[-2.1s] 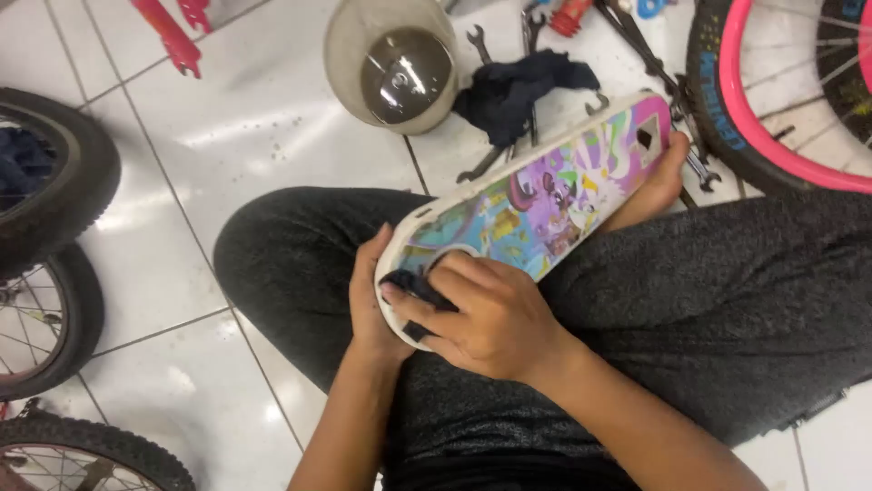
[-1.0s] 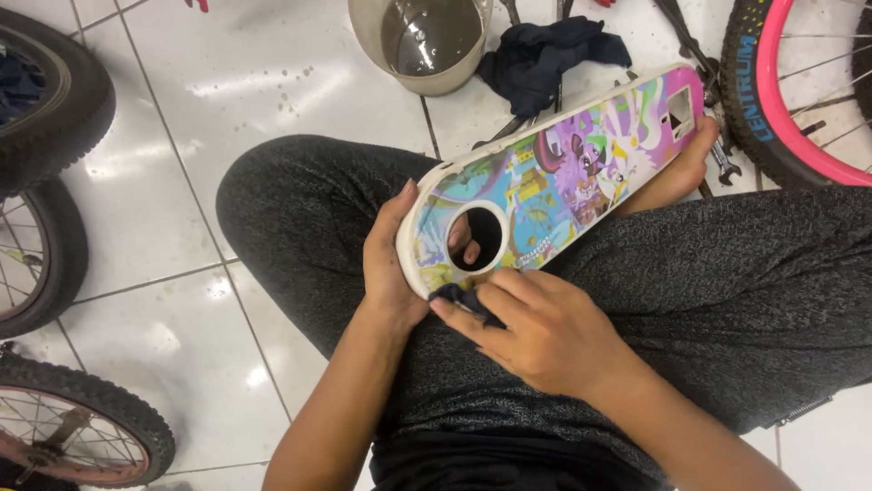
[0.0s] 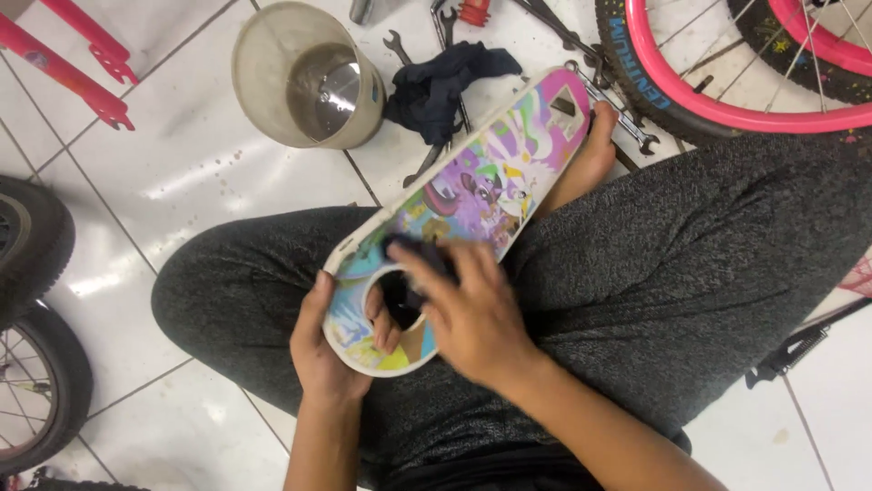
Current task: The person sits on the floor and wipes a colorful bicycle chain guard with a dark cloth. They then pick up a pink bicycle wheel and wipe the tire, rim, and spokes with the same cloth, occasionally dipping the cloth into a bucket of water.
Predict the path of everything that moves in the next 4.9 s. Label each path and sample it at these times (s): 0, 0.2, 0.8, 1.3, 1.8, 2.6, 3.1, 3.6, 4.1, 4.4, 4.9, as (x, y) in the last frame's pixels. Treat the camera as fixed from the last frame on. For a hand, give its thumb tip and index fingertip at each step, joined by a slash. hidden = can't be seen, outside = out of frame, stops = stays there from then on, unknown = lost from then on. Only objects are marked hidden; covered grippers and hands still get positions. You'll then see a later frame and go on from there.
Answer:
colorful bicycle chain guard: (456, 221) (449, 227) (443, 222) (419, 255) (399, 276) (343, 338) (311, 380) (312, 377) (303, 385) (294, 390) (301, 379)
small dark wet rag: (420, 259) (448, 204) (444, 192) (441, 239) (438, 243) hidden hidden (443, 247) (446, 250) (448, 250) (436, 253)
left hand: (308, 275)/(366, 280) (300, 269)/(360, 302) (300, 269)/(357, 303) (334, 356)/(366, 333) (336, 384)/(355, 386) (173, 428)/(246, 416) (129, 477)/(210, 452) (103, 489)/(186, 427) (317, 390)/(270, 335) (410, 306)/(343, 240) (403, 290)/(343, 249)
right hand: (422, 301)/(396, 252) (443, 224)/(430, 179) (445, 193)/(424, 154) (434, 236)/(410, 199) (442, 242)/(406, 208) (360, 284)/(335, 272) (382, 268)/(351, 255) (455, 221)/(438, 188) (449, 219)/(436, 193) (448, 220)/(437, 192) (440, 231)/(421, 197)

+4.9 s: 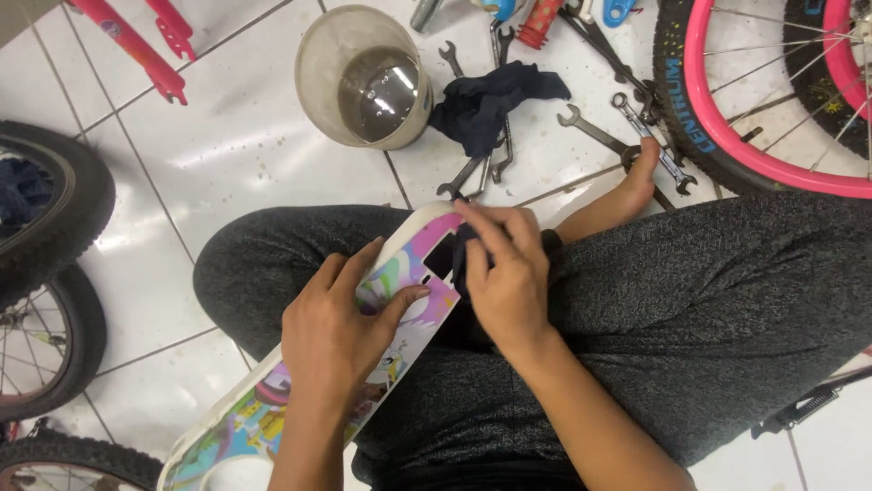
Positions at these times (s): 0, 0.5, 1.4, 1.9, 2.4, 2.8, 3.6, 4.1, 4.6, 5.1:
colorful bicycle chain guard: (320, 361) (317, 358) (319, 353) (317, 342) (311, 323) (331, 329) (322, 360) (288, 389) (316, 384) (321, 357)
small dark wet rag: (463, 256) (459, 239) (479, 230) (345, 87) (332, 73) (356, 89) stops
larger navy cloth: (490, 104) (490, 104) (490, 104) (490, 104) (490, 104) (491, 91) (496, 183) (428, 219) (435, 207) (420, 201)
left hand: (428, 288)/(374, 240) (425, 288)/(378, 246) (416, 285)/(361, 243) (405, 285)/(357, 240) (398, 275)/(353, 233) (411, 278)/(364, 235) (422, 279)/(374, 241) (405, 326)/(336, 261) (169, 480)/(169, 454) (147, 447)/(193, 428)
right hand: (470, 236)/(459, 201) (463, 231)/(447, 202) (478, 221)/(463, 185) (324, 86)/(296, 48) (307, 78)/(298, 59) (425, 146)/(435, 93) (493, 192)/(497, 145) (429, 240)/(418, 192) (430, 224)/(426, 182) (398, 231)/(378, 194)

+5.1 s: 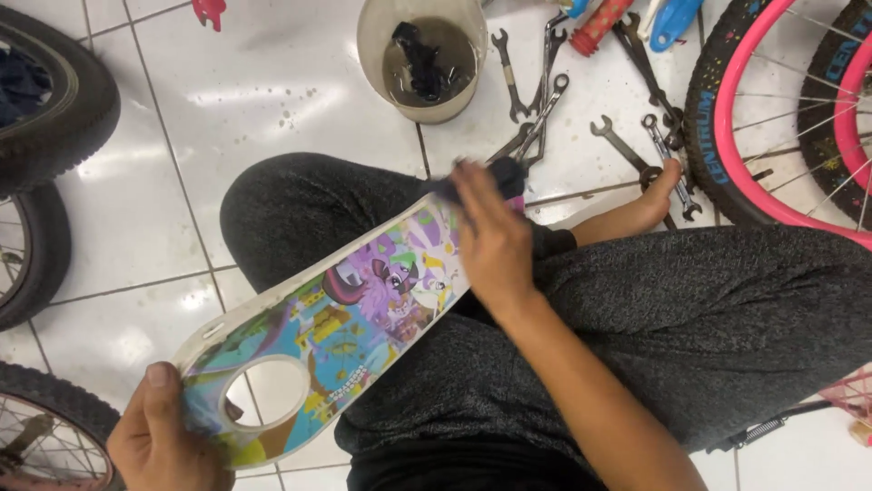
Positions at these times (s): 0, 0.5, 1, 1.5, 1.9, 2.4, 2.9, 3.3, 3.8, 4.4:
colorful bicycle chain guard: (347, 321) (360, 308) (375, 305) (398, 302) (414, 294) (410, 283) (409, 273) (436, 269) (388, 298) (343, 315)
larger navy cloth: (488, 184) (494, 183) (368, 246) (343, 286) (469, 220) (451, 211) (457, 194) (354, 255) (488, 199) (405, 260)
left hand: (150, 380)/(197, 370) (155, 369)/(200, 358) (175, 346)/(227, 356) (202, 333)/(254, 340) (267, 298)/(313, 316) (253, 291)/(306, 316) (252, 288)/(297, 319) (260, 289)/(298, 320) (226, 357)/(227, 345) (161, 392)/(176, 382)
right hand: (459, 209)/(455, 166) (472, 199)/(476, 166) (380, 287)/(331, 265) (346, 330)/(293, 294) (437, 260)/(430, 212) (427, 244)/(410, 204) (446, 225)/(444, 188) (359, 288)/(303, 258) (468, 236)/(446, 204) (385, 309)/(356, 281)

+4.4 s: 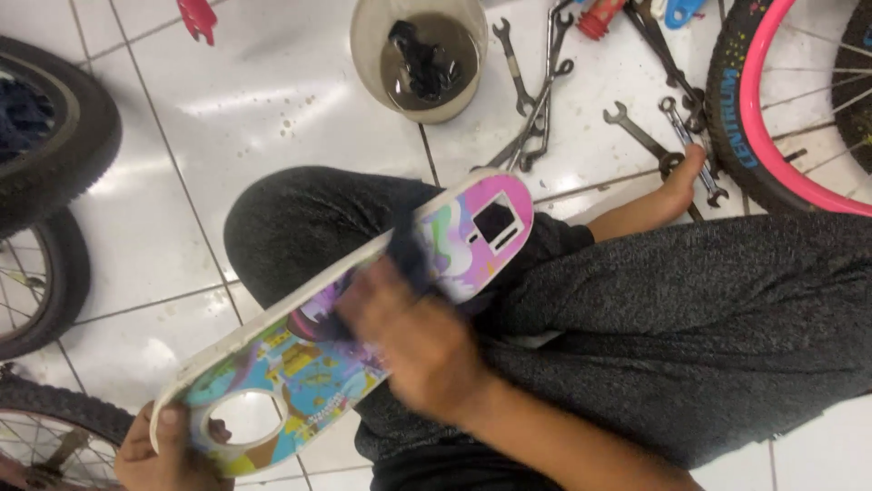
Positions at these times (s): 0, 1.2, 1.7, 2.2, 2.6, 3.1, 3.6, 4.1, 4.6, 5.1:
colorful bicycle chain guard: (347, 325) (361, 306) (354, 315) (362, 304) (409, 298) (382, 292) (435, 213) (419, 231) (419, 254) (425, 291)
larger navy cloth: (392, 273) (499, 235) (566, 204) (627, 196) (636, 209) (641, 203) (548, 257) (386, 342) (347, 386) (301, 462)
left hand: (171, 414)/(188, 402) (174, 402)/(202, 393) (178, 405)/(215, 393) (180, 389)/(222, 365) (202, 388)/(237, 366) (203, 383)/(232, 355) (259, 364)/(296, 339) (268, 359)/(303, 340) (243, 392)/(293, 353) (251, 379)/(299, 368)
right hand: (376, 324)/(343, 299) (469, 282)/(462, 238) (556, 226)/(571, 179) (629, 207)/(602, 195) (590, 225)/(597, 207) (640, 211)/(602, 191) (533, 260)/(510, 273) (388, 396)/(360, 356) (353, 439)/(321, 409) outside/(286, 483)

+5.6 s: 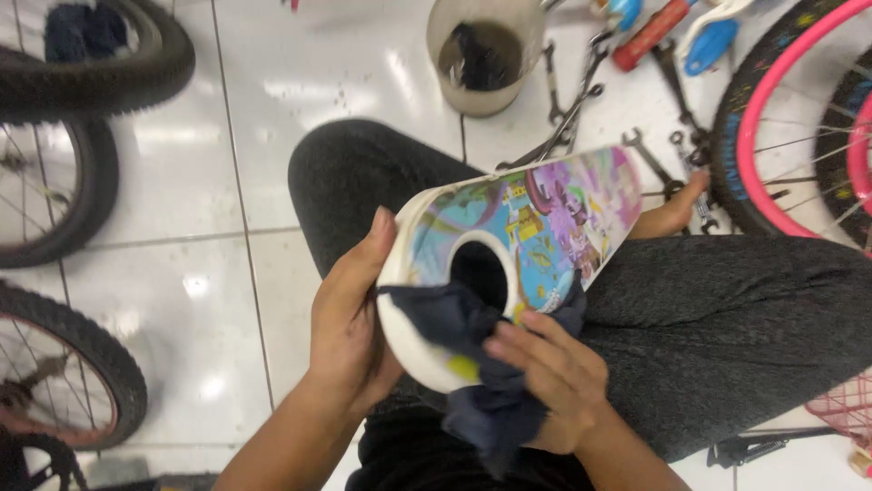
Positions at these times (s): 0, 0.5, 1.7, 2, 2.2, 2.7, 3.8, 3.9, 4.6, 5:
colorful bicycle chain guard: (511, 252) (598, 230) (519, 102) (482, 125) (480, 131) (487, 127) (486, 103) (487, 104) (585, 123) (614, 151)
larger navy cloth: (480, 361) (657, 239) (639, 176) (590, 208) (614, 243) (454, 156) (446, 134) (451, 164) (632, 181) (666, 214)
left hand: (372, 226)/(445, 221) (537, 204)/(445, 117) outside/(418, 7) (343, 30)/(385, 42) (346, 42)/(379, 69) (362, 45)/(406, 69) (351, 19)/(418, 52) (354, 18)/(417, 53) (535, 129)/(512, 67) (581, 254)/(571, 193)
right hand: (481, 397)/(507, 351) (630, 271)/(654, 238) (645, 203)/(652, 169) (593, 233)/(599, 201) (600, 241)/(604, 271) (473, 203)/(437, 167) (418, 178)/(429, 152) (426, 209)/(444, 187) (618, 191)/(617, 177) (644, 192)/(636, 207)

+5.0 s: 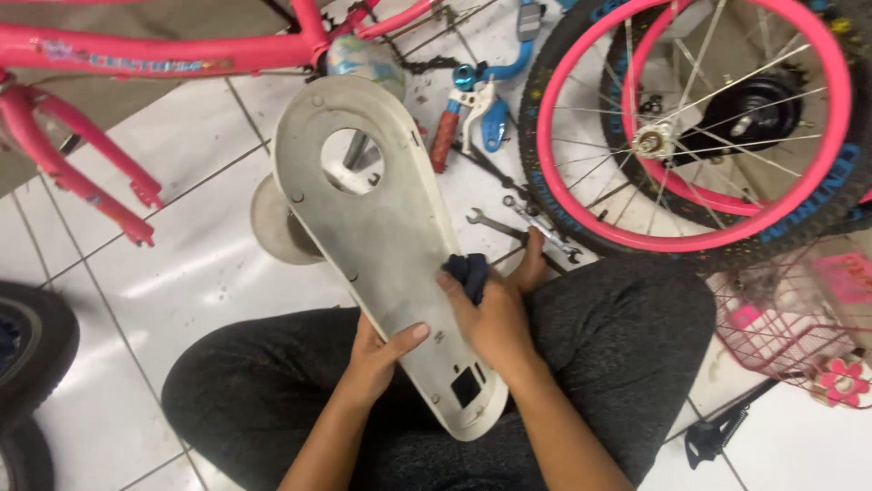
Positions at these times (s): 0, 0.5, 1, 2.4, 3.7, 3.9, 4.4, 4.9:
colorful bicycle chain guard: (391, 252) (497, 190) (633, 245) (857, 347) (842, 376) stops
larger navy cloth: (469, 276) (525, 262) (610, 333) (810, 366) (796, 287) (765, 258) (809, 255) (793, 261)
pink bicycle wheel with silver hub: (654, 140) (654, 140) (654, 140) (654, 140) (654, 140) (587, 144) (616, 144) (612, 145)
left hand: (425, 338)/(402, 282) (436, 306)/(436, 294) (479, 308)/(477, 296) (598, 289)/(589, 278) (557, 329)/(554, 315) (524, 350)/(524, 334) (506, 313)/(502, 299) (495, 311)/(493, 300)
right hand: (430, 275)/(451, 275) (512, 254)/(498, 253) (570, 332)/(560, 339) (808, 332)/(749, 363) (752, 263)/(771, 269) (710, 236)/(792, 233) (744, 231)/(811, 215) (731, 232)/(798, 209)

